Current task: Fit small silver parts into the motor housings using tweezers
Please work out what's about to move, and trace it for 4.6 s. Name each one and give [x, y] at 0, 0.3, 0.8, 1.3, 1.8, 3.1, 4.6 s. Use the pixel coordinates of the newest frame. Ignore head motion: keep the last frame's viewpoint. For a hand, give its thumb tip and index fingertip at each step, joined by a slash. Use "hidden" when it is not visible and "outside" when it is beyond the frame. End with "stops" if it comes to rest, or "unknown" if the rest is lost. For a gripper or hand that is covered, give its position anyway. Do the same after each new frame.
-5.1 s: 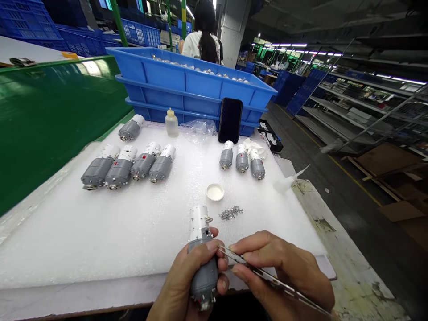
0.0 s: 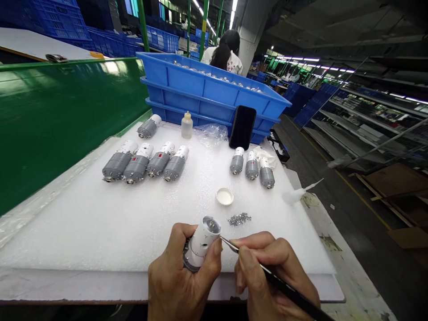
grey and white motor housing: [201, 244] [202, 243] [204, 239] [205, 237] [203, 273] [211, 275] [211, 247]
black metal tweezers: [276, 280] [275, 280] [280, 278] [287, 278] [291, 281] [263, 283] [303, 270]
left hand: [211, 238]/[202, 244] [211, 235]/[204, 244] [212, 232]/[205, 244] [213, 229]/[204, 243] [209, 225]/[226, 274] [225, 228]/[226, 307] [217, 233]/[212, 239]
right hand: [242, 247]/[248, 268] [241, 249]/[247, 270] [239, 240]/[245, 264] [237, 237]/[242, 259] [254, 253]/[264, 262] [236, 265]/[241, 278] [255, 238]/[262, 256]

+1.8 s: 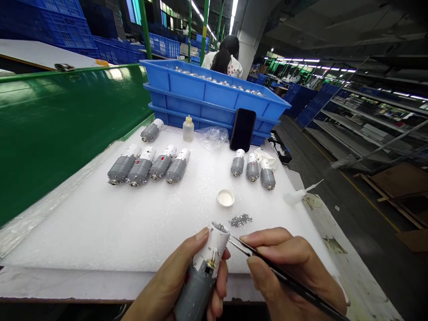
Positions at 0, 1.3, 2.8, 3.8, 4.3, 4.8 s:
grey and white motor housing: [204, 272] [212, 274] [212, 247] [199, 258] [197, 255] [204, 259]
black metal tweezers: [288, 278] [261, 281] [300, 268] [265, 232] [266, 230] [272, 285]
left hand: [209, 225]/[226, 273] [225, 228]/[226, 305] [217, 233]/[213, 240] [205, 221]/[215, 229] [220, 231]/[207, 227] [223, 236]/[219, 226]
right hand: [253, 252]/[262, 260] [235, 264]/[240, 276] [254, 238]/[261, 255] [239, 219]/[242, 228] [240, 219]/[244, 229] [240, 273]/[243, 279]

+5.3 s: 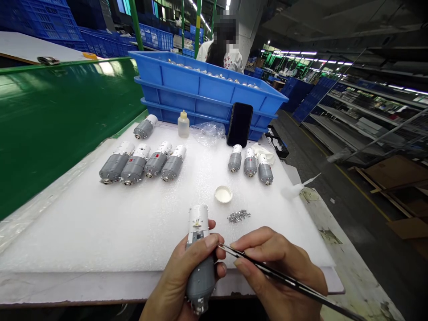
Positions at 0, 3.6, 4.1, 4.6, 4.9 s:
grey and white motor housing: [199, 257] [198, 247] [195, 247] [192, 243] [193, 241]
black metal tweezers: [284, 279] [276, 273] [286, 279] [284, 279] [281, 280]
left hand: [215, 236]/[209, 228] [217, 237]/[191, 232] [206, 241]/[193, 233] [202, 235]/[190, 235] [204, 234]/[192, 239]
right hand: [236, 253]/[244, 266] [238, 237]/[242, 260] [234, 239]/[244, 265] stops

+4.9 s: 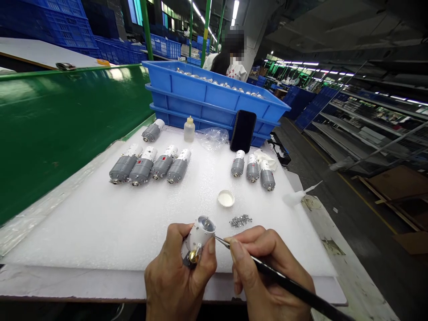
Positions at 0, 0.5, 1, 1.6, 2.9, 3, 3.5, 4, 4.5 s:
grey and white motor housing: [198, 241] [199, 239] [195, 236] [204, 274] [207, 272] [206, 271] [201, 267] [195, 256] [196, 253]
black metal tweezers: [282, 280] [285, 273] [291, 267] [290, 280] [286, 275] [296, 277] [290, 240] [263, 235] [266, 236]
left hand: [208, 235]/[196, 239] [208, 233]/[198, 241] [204, 226]/[197, 242] [207, 231]/[207, 313] [212, 228]/[230, 270] [213, 229]/[232, 274] [215, 236]/[224, 252] [221, 232]/[208, 233] [220, 228]/[210, 232]
right hand: [237, 239]/[242, 265] [238, 233]/[243, 260] [243, 233]/[249, 252] [234, 260]/[242, 260] [233, 258]/[238, 267] [237, 258]/[249, 265] [253, 228]/[263, 235] [240, 225]/[242, 229] [242, 225]/[245, 230]

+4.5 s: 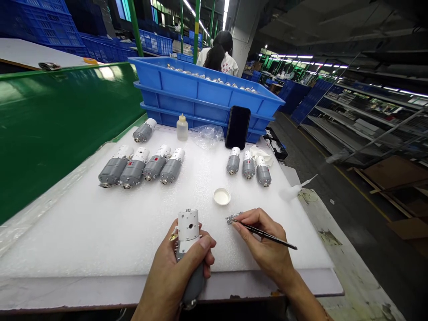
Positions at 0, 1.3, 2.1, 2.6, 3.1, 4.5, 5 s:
grey and white motor housing: [190, 256] [198, 263] [199, 265] [198, 265] [197, 265] [189, 261] [188, 259]
black metal tweezers: [262, 234] [278, 278] [274, 280] [262, 284] [263, 284] [238, 190] [257, 194]
left hand: [214, 228]/[205, 233] [215, 239]/[215, 234] [215, 234]/[214, 234] [212, 239]/[209, 234] [213, 237]/[206, 232] [202, 229]/[204, 240] [199, 230]/[201, 242]
right hand: [237, 223]/[241, 228] [237, 258]/[245, 268] [233, 262]/[239, 274] [231, 271]/[235, 279] [232, 263]/[236, 280] [221, 193]/[230, 199] [226, 191]/[237, 202]

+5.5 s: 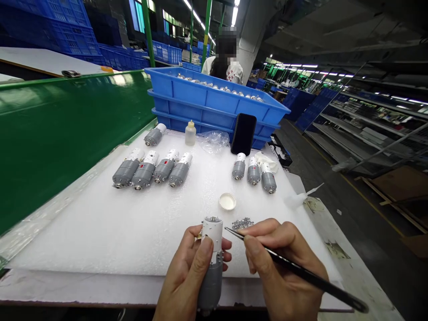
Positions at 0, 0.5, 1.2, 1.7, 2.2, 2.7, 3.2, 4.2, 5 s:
grey and white motor housing: [211, 261] [211, 256] [210, 253] [205, 248] [202, 242] [201, 240] [202, 237] [193, 265] [194, 263]
black metal tweezers: [295, 268] [281, 275] [283, 276] [277, 277] [270, 279] [269, 278] [275, 277] [273, 238] [262, 255]
left hand: [214, 230]/[219, 234] [217, 232]/[209, 233] [216, 233]/[209, 236] [210, 239]/[203, 233] [207, 233]/[196, 231] [208, 231]/[198, 232] [210, 226]/[199, 233] [208, 234]/[217, 246] [218, 233]/[208, 230]
right hand: [252, 235]/[259, 252] [241, 242]/[251, 260] [242, 244]/[252, 260] [242, 245]/[250, 264] [239, 245]/[245, 267] [237, 243]/[244, 263] [241, 243]/[247, 257] [246, 223]/[249, 233] [243, 234]/[242, 242]

